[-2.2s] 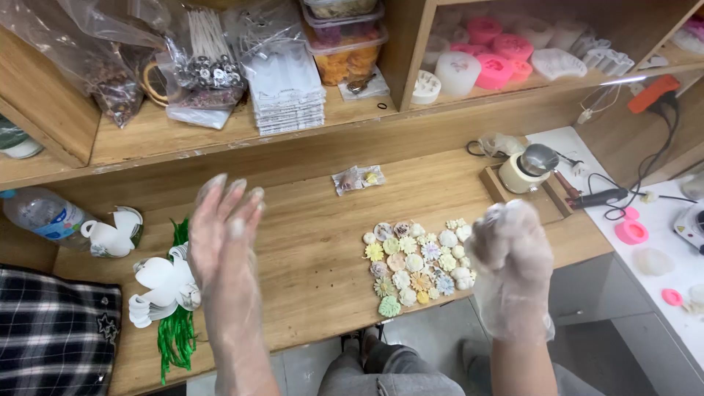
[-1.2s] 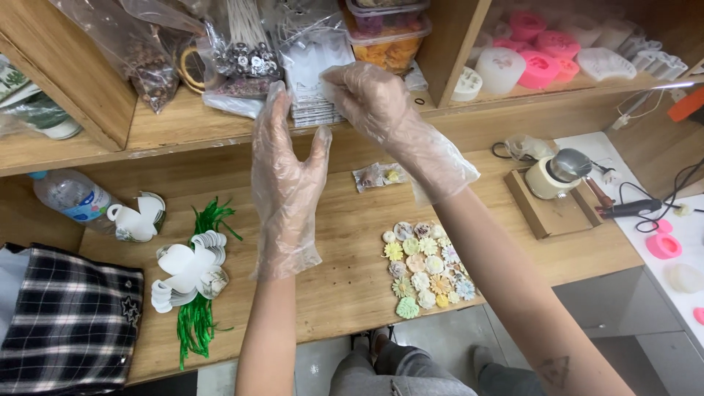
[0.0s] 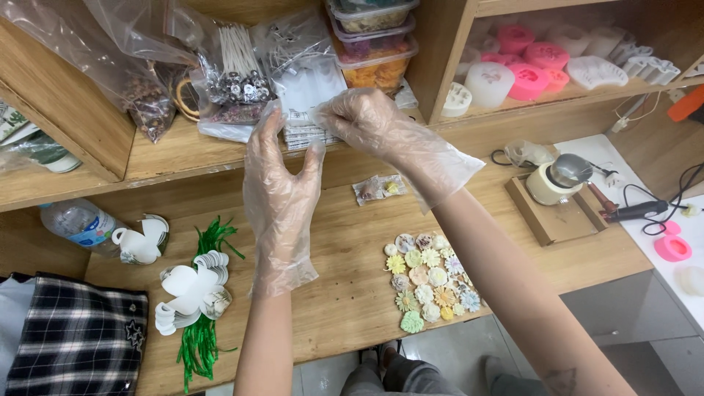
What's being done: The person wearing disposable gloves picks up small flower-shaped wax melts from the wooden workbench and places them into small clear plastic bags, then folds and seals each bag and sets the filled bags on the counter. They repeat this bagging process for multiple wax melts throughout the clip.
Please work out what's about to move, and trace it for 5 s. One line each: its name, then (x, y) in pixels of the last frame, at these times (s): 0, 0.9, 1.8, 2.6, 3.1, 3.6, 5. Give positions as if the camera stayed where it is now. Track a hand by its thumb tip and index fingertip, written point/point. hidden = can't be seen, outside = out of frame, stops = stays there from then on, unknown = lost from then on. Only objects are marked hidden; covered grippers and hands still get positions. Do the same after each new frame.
small clear printed plastic bag: (309, 90) (313, 80) (313, 100) (405, 235) (433, 262) (466, 251) (475, 232)
left hand: (318, 146)/(276, 106) (315, 135)/(274, 98) (304, 130)/(273, 104) (308, 146)/(282, 133) unknown
right hand: (321, 123)/(322, 113) (321, 118)/(320, 109) (319, 124)/(320, 117) (433, 232)/(425, 232) (456, 268)/(448, 269) (493, 259)/(483, 258) (464, 268)/(458, 267)

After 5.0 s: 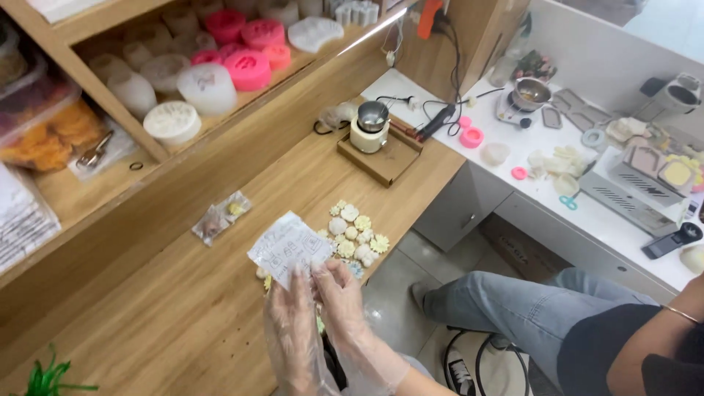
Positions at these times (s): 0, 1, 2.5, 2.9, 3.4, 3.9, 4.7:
small clear printed plastic bag: (289, 249) (318, 296) (313, 308) (312, 305) (308, 278) (289, 298) (277, 313)
left hand: (300, 273)/(306, 265) (318, 320)/(311, 306) (286, 307)/(295, 298) (290, 309)/(295, 300) (341, 312)/(298, 273) (299, 306)/(261, 283) (264, 329)/(233, 289)
right hand: (320, 271)/(318, 271) (332, 278)/(321, 264) (340, 307)/(326, 285) (333, 297)/(335, 287) (334, 283)/(344, 281) (304, 317)/(315, 311) (305, 315)/(313, 311)

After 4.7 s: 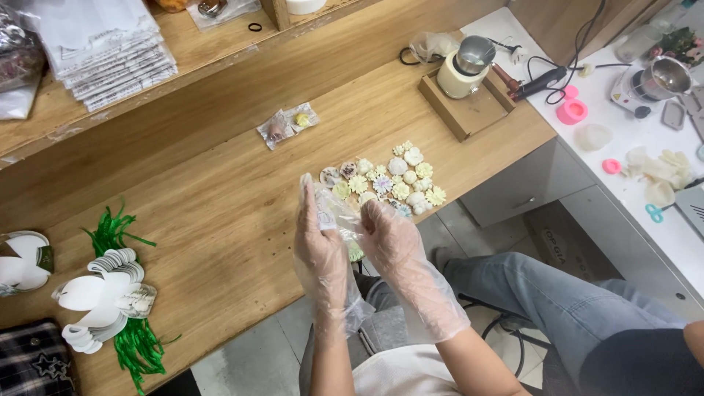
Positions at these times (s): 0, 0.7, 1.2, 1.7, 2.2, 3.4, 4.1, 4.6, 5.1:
small clear printed plastic bag: (336, 216) (340, 244) (340, 249) (347, 246) (349, 238) (363, 226) (341, 245) (333, 249) (335, 253)
left hand: (320, 226)/(303, 177) (342, 253)/(312, 226) (342, 255)/(313, 226) (349, 256)/(313, 232) (341, 252)/(308, 223) (362, 240)/(322, 217) (312, 231)/(333, 217) (304, 233)/(332, 217) (313, 239)/(329, 226)
right hand: (359, 227)/(368, 226) (352, 249)/(361, 242) (355, 249)/(364, 243) (363, 242)/(368, 237) (368, 236)/(372, 231) (384, 223)/(391, 218) (359, 247)/(364, 243) (353, 251)/(350, 243) (351, 247)/(352, 237)

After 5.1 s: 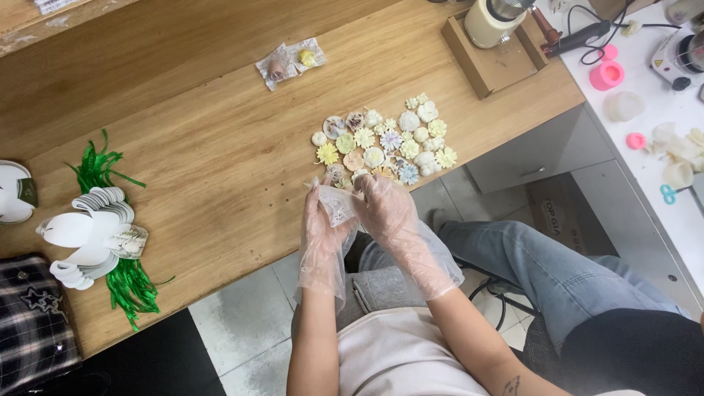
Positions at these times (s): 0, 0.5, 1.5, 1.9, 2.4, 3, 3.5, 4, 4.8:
small clear printed plastic bag: (337, 205) (322, 210) (268, 215) (271, 214) (271, 211) (274, 203) (278, 201) (285, 180) (308, 188)
white and mauve speckled flower wax melt: (336, 173) (336, 173) (336, 173) (335, 169) (332, 171) (293, 226) (293, 216) (307, 192) (322, 196)
left hand: (313, 187)/(330, 175) (289, 196)/(308, 193) (233, 212)/(264, 196) (238, 211)/(266, 195) (236, 210)/(266, 195) (231, 202)/(260, 186) (234, 198)/(261, 173) (239, 182)/(258, 140) (265, 183)/(291, 143)
right hand: (355, 200)/(358, 189) (357, 200)/(364, 186) (327, 179)/(346, 162) (331, 178)/(344, 167) (329, 178)/(336, 158) (292, 241)/(293, 217) (290, 231)/(300, 195) (301, 208)/(325, 205) (322, 203)/(356, 182)

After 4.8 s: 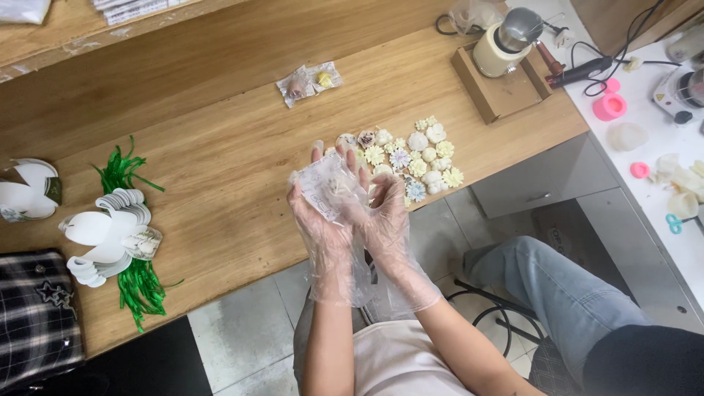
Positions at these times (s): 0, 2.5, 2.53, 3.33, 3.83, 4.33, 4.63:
small clear printed plastic bag: (329, 187) (375, 200) (354, 209) (367, 215) (377, 189) (390, 186) (393, 182)
white and mauve speckled flower wax melt: (342, 196) hidden hidden (364, 199) hidden hidden hidden
right hand: (341, 202)/(374, 184) (388, 225)/(392, 218) (390, 226)/(392, 219) (395, 225)/(390, 205) (395, 168)/(396, 172) (407, 160)/(406, 140) (417, 155)/(410, 154)

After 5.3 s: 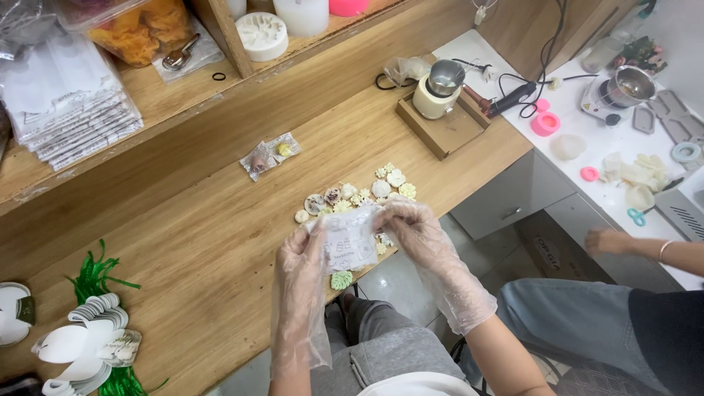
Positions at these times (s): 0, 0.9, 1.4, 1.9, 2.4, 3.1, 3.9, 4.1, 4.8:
small clear printed plastic bag: (349, 239) (338, 292) (335, 299) (335, 270) (332, 213) (334, 256) (332, 248) (336, 250) (341, 253)
left hand: (321, 226)/(332, 219) (322, 283)/(329, 274) (311, 290)/(319, 283) (307, 267)/(312, 256) (273, 243)/(292, 218) (321, 276)/(318, 251) (317, 256)/(329, 245) (311, 256)/(330, 247) (327, 257)/(337, 250)
right hand: (385, 220)/(378, 227) (351, 291)/(351, 276) (375, 287)/(376, 284) (362, 286)/(352, 245) (358, 228)/(356, 213) (354, 235)/(346, 231) (346, 232)/(346, 237) (350, 230)/(358, 245) (353, 243)/(351, 252)

